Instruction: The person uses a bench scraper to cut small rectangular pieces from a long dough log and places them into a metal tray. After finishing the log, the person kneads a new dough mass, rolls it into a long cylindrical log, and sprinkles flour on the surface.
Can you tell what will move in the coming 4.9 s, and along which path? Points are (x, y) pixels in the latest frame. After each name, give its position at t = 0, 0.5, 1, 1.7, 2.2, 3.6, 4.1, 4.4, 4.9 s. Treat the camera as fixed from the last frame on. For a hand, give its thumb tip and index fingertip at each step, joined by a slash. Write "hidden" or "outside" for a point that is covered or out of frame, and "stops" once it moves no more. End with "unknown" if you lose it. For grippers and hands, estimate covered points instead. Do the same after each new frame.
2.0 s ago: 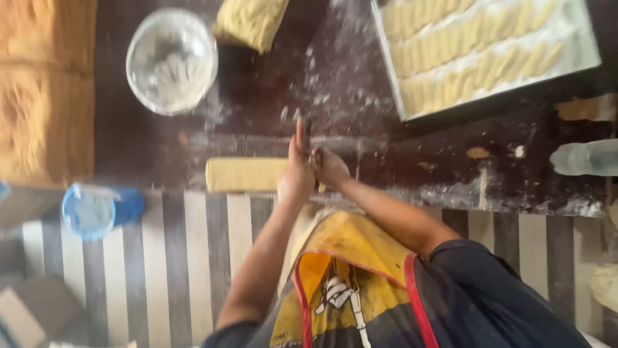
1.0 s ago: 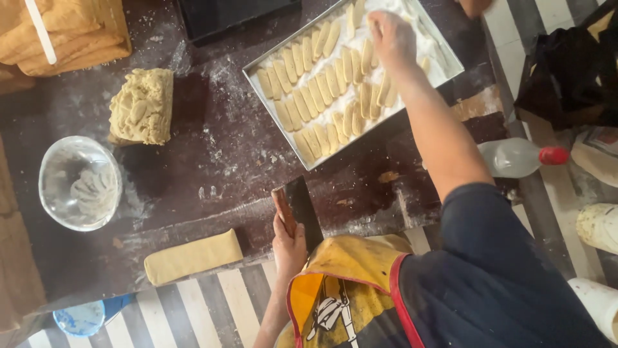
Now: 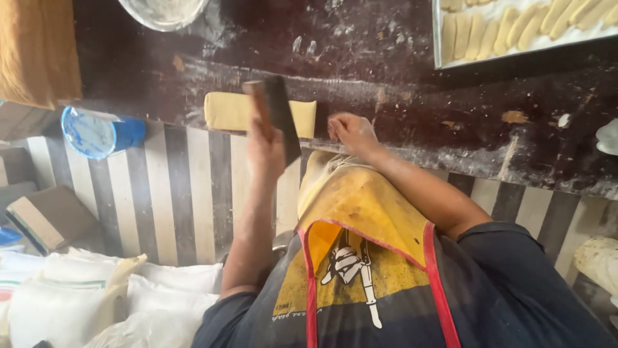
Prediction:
bench scraper with wooden handle: (273, 118) (305, 100) (304, 94) (309, 104) (290, 101) (337, 117) (263, 103) (299, 104) (306, 57)
small dough strips: hidden (314, 112) (322, 124) (322, 131) (323, 120) hidden hidden hidden hidden
left hand: (278, 131)/(255, 111) (307, 128)/(288, 99) (309, 115)/(289, 92) (316, 127)/(295, 99) (294, 120)/(270, 100) (337, 135)/(321, 110) (265, 119)/(244, 103) (300, 134)/(280, 106) (308, 88)/(291, 58)
right hand: (329, 120)/(333, 133) (314, 101)/(315, 90) (324, 103)/(325, 103) (313, 109)/(315, 102) (321, 104)/(318, 97) (383, 88)/(377, 82) (330, 128)/(331, 140) (315, 110)/(316, 94) (313, 103)/(314, 96)

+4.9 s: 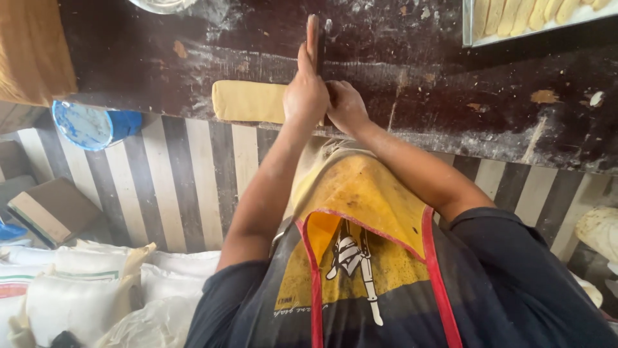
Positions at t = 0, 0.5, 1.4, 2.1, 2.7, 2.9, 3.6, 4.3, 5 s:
bench scraper with wooden handle: (315, 46) (303, 92) (300, 85) (363, 104) (330, 104) (300, 91) (314, 45) (307, 93) (294, 73)
small dough strips: (323, 111) (325, 113) (325, 113) outside hidden hidden hidden hidden hidden
left hand: (318, 80)/(298, 47) (306, 121)/(284, 91) (306, 111)/(283, 83) (359, 123)/(342, 93) (330, 122)/(309, 94) (303, 114)/(279, 82) (319, 80)/(297, 46) (313, 119)/(291, 89) (300, 97)/(273, 69)
right hand: (322, 96)/(323, 88) (324, 96)/(326, 90) (322, 98)/(320, 90) outside (387, 82)/(386, 68) (342, 104)/(340, 88) (321, 95)/(320, 84) (325, 88)/(326, 78) (325, 89)/(323, 82)

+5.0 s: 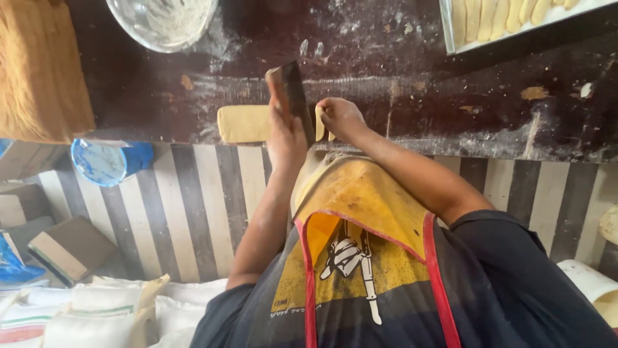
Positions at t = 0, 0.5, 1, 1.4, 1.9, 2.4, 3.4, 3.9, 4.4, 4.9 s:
bench scraper with wooden handle: (291, 100) (323, 118) (378, 117) (327, 113) (312, 116) (321, 72) (323, 81) (314, 114) (371, 114) (369, 120)
small dough strips: (323, 124) (404, 88) outside hidden hidden hidden hidden hidden hidden hidden
small dough strips: hidden hidden hidden hidden (322, 126) (327, 131) (336, 142) (358, 115) outside hidden
left hand: (297, 121)/(272, 98) (324, 133)/(304, 108) (377, 133)/(358, 106) (330, 129)/(307, 101) (316, 145)/(295, 117) (321, 100)/(302, 69) (325, 108)/(305, 77) (318, 132)/(295, 110) (368, 133)/(348, 107) (366, 138)/(343, 114)
right hand: (320, 112)/(318, 106) (414, 86)/(411, 74) outside (367, 109)/(366, 97) (323, 116)/(323, 101) (325, 113)/(326, 111) (326, 116)/(328, 106) (363, 109)/(361, 99) outside unknown

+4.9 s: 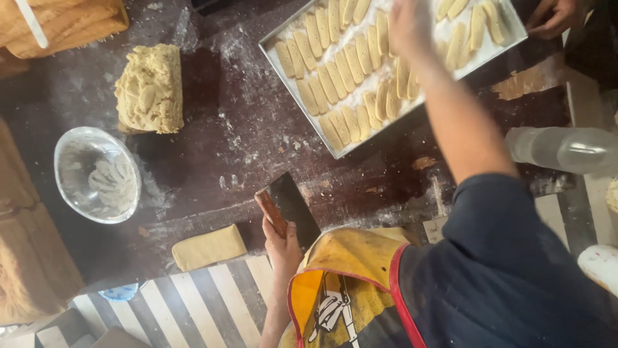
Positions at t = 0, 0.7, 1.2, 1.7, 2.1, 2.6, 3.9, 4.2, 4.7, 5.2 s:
bench scraper with wooden handle: (288, 210) (160, 253) (189, 238) (255, 211) (261, 218) (260, 204) (266, 172) (264, 177) (267, 204) (264, 171)
flat dough log: (209, 247) (209, 247) (223, 245) (294, 213) (318, 203) (312, 202) (250, 213) stops
left hand: (290, 225)/(266, 213) (175, 267)/(151, 257) (199, 257)/(183, 244) (259, 232)/(245, 216) (263, 232)/(249, 213) (260, 226)/(249, 207) (275, 193)/(264, 183) (275, 197)/(258, 186) (276, 224)/(259, 210) (276, 192)/(258, 179)

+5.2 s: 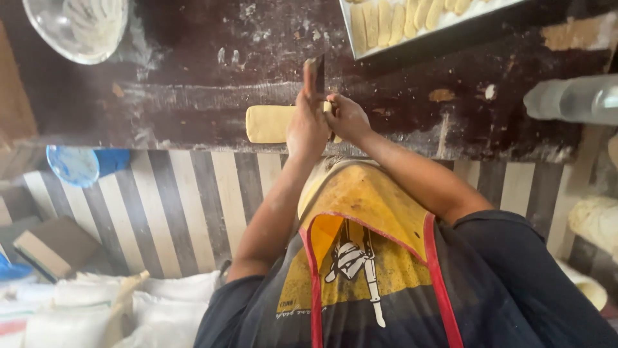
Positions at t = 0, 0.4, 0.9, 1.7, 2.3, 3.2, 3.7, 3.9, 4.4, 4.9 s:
bench scraper with wooden handle: (315, 80) (315, 120) (351, 132) (308, 112) (312, 61) (307, 120) (298, 107) (298, 124) (345, 126) (321, 133)
small dough strips: (331, 121) (356, 120) outside hidden hidden hidden hidden hidden hidden hidden
small dough strips: hidden hidden hidden (323, 118) (323, 127) (322, 140) (328, 128) (333, 133) outside hidden
left hand: (320, 112)/(304, 88) (316, 138)/(297, 117) (349, 150)/(329, 130) (312, 137)/(292, 110) (318, 95)/(301, 67) (312, 139)/(292, 117) (309, 131)/(286, 110) (304, 144)/(281, 125) (344, 144)/(325, 118) (325, 147)/(303, 126)
right hand: (325, 110)/(327, 104) (358, 111)/(357, 101) outside (331, 112)/(330, 99) (322, 107)/(322, 98) (315, 121)/(312, 108) (327, 119)/(325, 107) (334, 122)/(334, 113) outside (380, 86)/(377, 77)

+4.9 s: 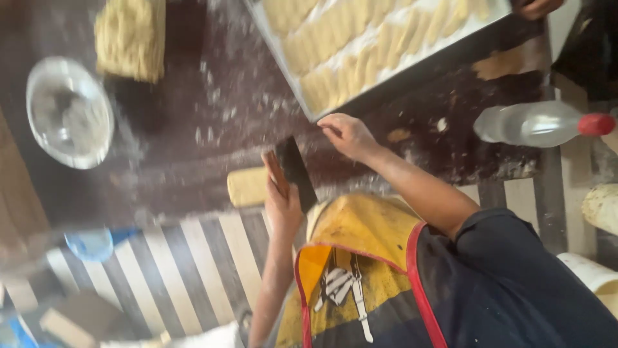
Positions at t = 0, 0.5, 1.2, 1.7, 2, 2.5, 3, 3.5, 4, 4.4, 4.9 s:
bench scraper with wooden handle: (289, 173) (276, 154) (272, 132) (275, 156) (271, 123) (280, 163) (321, 150) (305, 151) (281, 149) (282, 115) (277, 151)
small dough strips: hidden (290, 159) (300, 160) (292, 163) (299, 171) (314, 155) outside hidden hidden hidden hidden
left hand: (295, 185)/(272, 170) (284, 179)/(262, 158) (283, 155)/(259, 138) (283, 177)/(262, 157) (280, 147)/(260, 127) (286, 177)/(263, 162) (323, 164)/(303, 146) (310, 166)/(289, 148) (289, 171)/(267, 151) (292, 139)/(274, 120) (287, 172)/(264, 154)
right hand: (327, 125)/(323, 118) (290, 152)/(285, 138) (295, 146)/(297, 142) (285, 150)/(284, 140) (284, 152)/(285, 144) (314, 151)/(313, 140) outside (330, 120)/(327, 111) (296, 146)/(293, 133) (298, 143)/(295, 134) (297, 144)/(297, 141)

